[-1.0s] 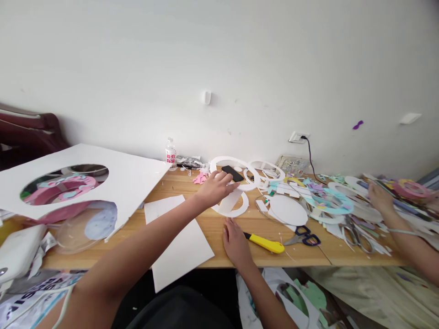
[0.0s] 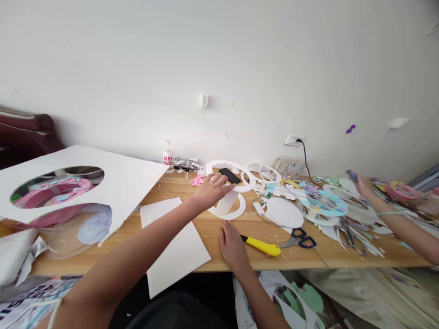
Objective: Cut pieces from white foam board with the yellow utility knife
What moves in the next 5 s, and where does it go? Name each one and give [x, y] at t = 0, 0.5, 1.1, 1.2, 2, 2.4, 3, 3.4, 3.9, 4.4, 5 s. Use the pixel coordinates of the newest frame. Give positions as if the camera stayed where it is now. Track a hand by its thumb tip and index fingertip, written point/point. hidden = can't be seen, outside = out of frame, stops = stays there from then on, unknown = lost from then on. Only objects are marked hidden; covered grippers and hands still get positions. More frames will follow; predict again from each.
yellow utility knife: [261, 246] [261, 246] [261, 246] [261, 246] [261, 246] [237, 256] [192, 244] [190, 243] [187, 245] [185, 245] [191, 253]
white foam strip: [225, 203] [225, 202] [225, 206] [227, 211] [185, 245] [185, 246] [188, 243] [186, 245] stops
white foam ring: [230, 176] [230, 176] [231, 176] [232, 174] [219, 205] stops
left hand: [225, 189]/[234, 186] [225, 189]/[234, 186] [224, 189]/[234, 187] [221, 187]/[233, 185] [181, 257]/[188, 243] [169, 268]/[178, 253] [182, 261]/[191, 248] [182, 261]/[191, 248] [180, 260]/[191, 248] [183, 256]/[182, 253] [182, 256]/[181, 258]
right hand: [223, 232]/[220, 224] [222, 233]/[219, 225] [237, 197]/[239, 192] [238, 194]/[238, 193] [222, 236]/[224, 230] [238, 258]/[233, 245] [201, 250]/[193, 237] [201, 253]/[191, 237] [200, 254]/[191, 239] [199, 255]/[190, 240] [204, 267]/[194, 248]

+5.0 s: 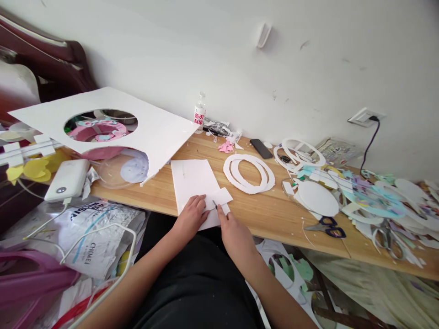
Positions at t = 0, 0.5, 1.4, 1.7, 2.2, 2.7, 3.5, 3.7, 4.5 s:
yellow utility knife: [219, 209] [219, 212] [247, 229] [247, 236] [247, 237] [258, 235] [223, 245] [224, 247] [225, 252]
white foam strip: [211, 202] [211, 202] [213, 220] [214, 223] [213, 226] [206, 216] [207, 232] stops
left hand: [208, 210]/[207, 211] [208, 210]/[207, 213] [207, 232]/[207, 207] [215, 237]/[211, 208] [214, 238]/[211, 214] [209, 229]/[202, 209] [212, 242]/[216, 221] [212, 247]/[216, 220] [213, 258]/[212, 221]
right hand: [229, 223]/[219, 206] [231, 228]/[222, 211] [239, 212]/[238, 211] [239, 219]/[238, 221] [239, 221]/[238, 221] [248, 249]/[244, 226] [228, 256]/[221, 232] [228, 258]/[222, 233] [228, 261]/[221, 238]

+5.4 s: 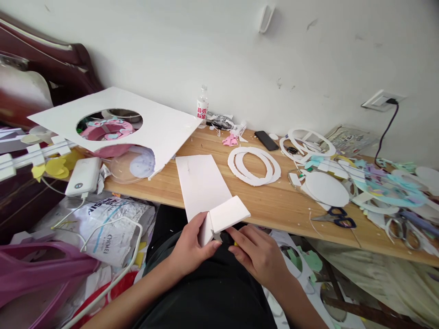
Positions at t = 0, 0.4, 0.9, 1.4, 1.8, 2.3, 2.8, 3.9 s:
white foam strip: [211, 224] [211, 224] [210, 226] [211, 228] [212, 230] [213, 232] [213, 234] [215, 238]
left hand: [221, 240]/[216, 215] [221, 240]/[216, 216] [221, 241]/[216, 217] [222, 244]/[217, 220] [222, 246]/[216, 222] [223, 248]/[219, 224] [224, 248]/[220, 224] [225, 254]/[220, 225]
right hand: [232, 247]/[225, 227] [231, 246]/[227, 227] [231, 246]/[227, 229] [231, 246]/[229, 234] [232, 247]/[231, 235] [233, 247]/[232, 240] [233, 243]/[231, 237] [237, 248]/[234, 235]

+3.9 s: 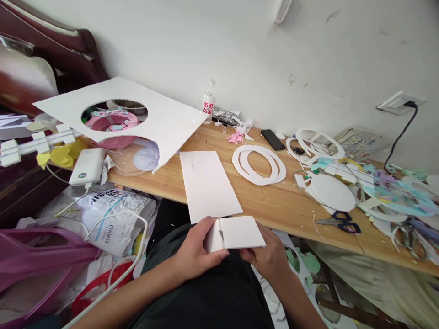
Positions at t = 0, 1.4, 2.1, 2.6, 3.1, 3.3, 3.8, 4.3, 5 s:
yellow utility knife: hidden hidden hidden [248, 234] [245, 225] [250, 220] [232, 148] [237, 221] [265, 212]
white foam strip: [218, 236] [219, 241] [219, 242] [202, 233] [209, 246] [210, 254] [187, 221] [200, 243] [242, 205]
small white foam square: hidden hidden hidden hidden hidden [232, 203] [220, 142] [223, 145] [223, 145]
left hand: [228, 253]/[224, 223] [231, 265]/[229, 231] [232, 263]/[231, 231] [198, 210]/[221, 220] [213, 226]/[228, 257] [221, 242]/[229, 260] [190, 203]/[191, 207] [207, 224]/[216, 223] [241, 215]/[245, 195]
right hand: [241, 247]/[237, 234] [235, 247]/[231, 219] [234, 240]/[229, 219] [239, 230]/[238, 214] [229, 222]/[236, 225] [241, 207]/[245, 216] [222, 137]/[223, 140] [222, 225]/[224, 215] [264, 216]/[272, 204]

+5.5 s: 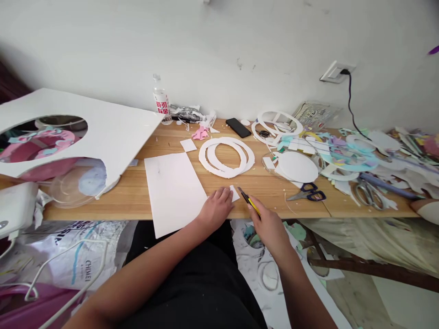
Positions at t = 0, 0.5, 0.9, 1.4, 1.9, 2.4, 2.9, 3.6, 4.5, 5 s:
yellow utility knife: [250, 204] [244, 201] [242, 201] [240, 199] [243, 206] [268, 212] [222, 214] [222, 220] [187, 197] [196, 167]
white foam strip: [232, 195] [231, 197] [230, 198] [230, 197] [230, 198] [228, 197] [194, 209] [123, 233] [171, 204] [181, 204]
rectangular white foam sheet: [175, 192] [175, 192] [175, 192] [175, 192] [175, 192] [175, 192] [175, 192] [184, 187] [160, 154] [170, 156]
left hand: [233, 204]/[233, 193] [225, 207]/[230, 196] [224, 208]/[230, 197] [225, 208]/[231, 197] [224, 207]/[231, 197] [225, 206]/[230, 198] [183, 210]/[172, 191] [111, 254]/[118, 241] [171, 223]/[176, 209] [176, 223]/[182, 210]
right hand: [250, 206]/[248, 196] [245, 204]/[242, 195] [243, 204]/[240, 195] [242, 203]/[241, 195] [247, 212]/[245, 203] [266, 218]/[264, 208] [214, 219]/[216, 213] [218, 215]/[214, 207] [182, 199]/[183, 197] [191, 173]/[199, 165]

